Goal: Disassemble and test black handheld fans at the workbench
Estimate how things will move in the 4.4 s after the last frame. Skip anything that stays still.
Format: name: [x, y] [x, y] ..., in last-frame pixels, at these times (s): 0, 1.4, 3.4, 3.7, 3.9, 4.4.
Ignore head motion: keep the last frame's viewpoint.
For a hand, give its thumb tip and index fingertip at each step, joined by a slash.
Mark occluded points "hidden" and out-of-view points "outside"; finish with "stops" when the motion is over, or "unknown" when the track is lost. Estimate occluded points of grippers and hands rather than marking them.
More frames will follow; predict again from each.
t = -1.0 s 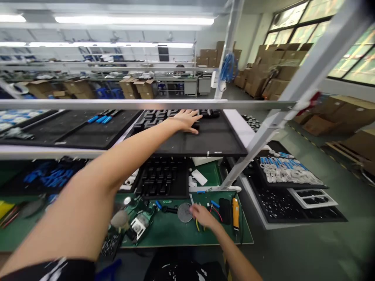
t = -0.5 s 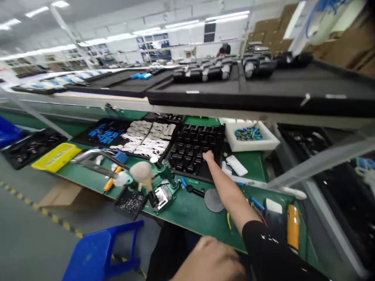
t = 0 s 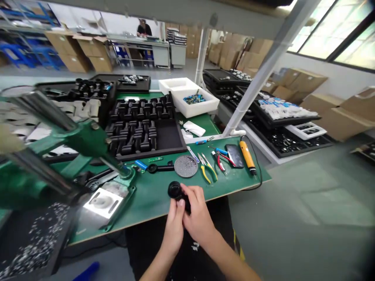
black handheld fan with display: [179, 194] [167, 185] hidden hidden [231, 145] [208, 161]
left hand: [179, 198]/[180, 188] [172, 191]/[173, 180] [177, 194]/[178, 188] [176, 192]/[179, 190] [177, 191]/[179, 191] [179, 182]/[187, 183]
right hand: [183, 206]/[181, 186] [179, 191]/[176, 194] unknown

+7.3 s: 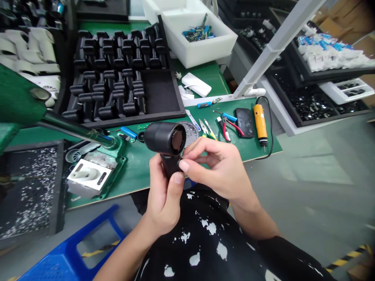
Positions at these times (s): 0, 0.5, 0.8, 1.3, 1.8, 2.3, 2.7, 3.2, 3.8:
black handheld fan with display: [169, 150] [168, 155] [164, 159] [163, 159] [166, 160] [167, 161] [183, 159] [177, 157] [156, 160]
left hand: [178, 175]/[175, 155] [165, 166]/[180, 152] [160, 170]/[180, 155] [168, 172]/[174, 157] [170, 171]/[176, 160] [172, 172]/[177, 161] [189, 178]/[182, 154] [186, 171]/[183, 159] [160, 169]/[172, 158]
right hand: [180, 174]/[188, 165] [178, 169]/[178, 165] [175, 176]/[175, 171] [175, 180]/[174, 175] [176, 181]/[176, 178] [178, 181]/[177, 179] [190, 165]/[190, 134] [201, 149]/[185, 140] [178, 155]/[178, 165]

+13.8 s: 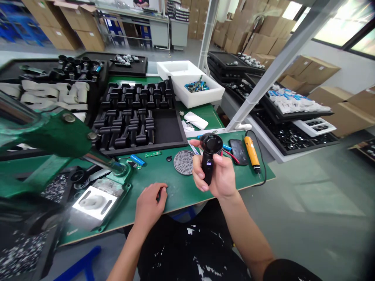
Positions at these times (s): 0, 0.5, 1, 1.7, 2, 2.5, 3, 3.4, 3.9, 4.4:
black handheld fan with display: [209, 156] [244, 173] [220, 178] [158, 175] [161, 172] [163, 176] [164, 182] [163, 186] stops
left hand: [164, 189]/[167, 188] [164, 190]/[168, 190] [166, 190]/[170, 192] [162, 185]/[169, 174] [167, 186]/[171, 173] [167, 190]/[174, 177] [167, 195]/[178, 174] [165, 203]/[178, 175] [166, 208]/[175, 176] [168, 205]/[177, 180]
right hand: [212, 154]/[193, 142] [222, 173]/[226, 176] [202, 183]/[201, 187] [179, 182]/[178, 189] stops

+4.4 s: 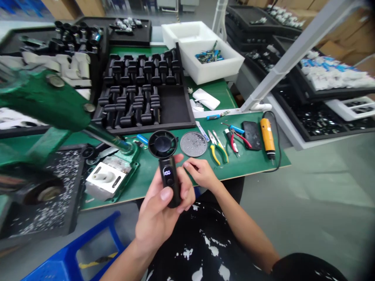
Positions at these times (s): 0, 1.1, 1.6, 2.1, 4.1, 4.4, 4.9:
black handheld fan with display: [166, 166] [157, 176] [164, 176] [159, 177] [161, 172] [163, 174] [168, 177]
metal tweezers: hidden [232, 133] [209, 209] [202, 203] [213, 196] [208, 196] [208, 203]
left hand: [172, 185]/[183, 159] [164, 192]/[172, 172] [178, 191]/[177, 169] [176, 192]/[174, 169] [169, 188]/[175, 165] [173, 185]/[178, 170] [181, 188]/[183, 173]
right hand: [185, 165]/[183, 171] [230, 131]/[229, 129] [217, 234]/[209, 209] [216, 228]/[204, 203] [226, 226]/[205, 203] [223, 217]/[209, 200] [210, 213]/[205, 200]

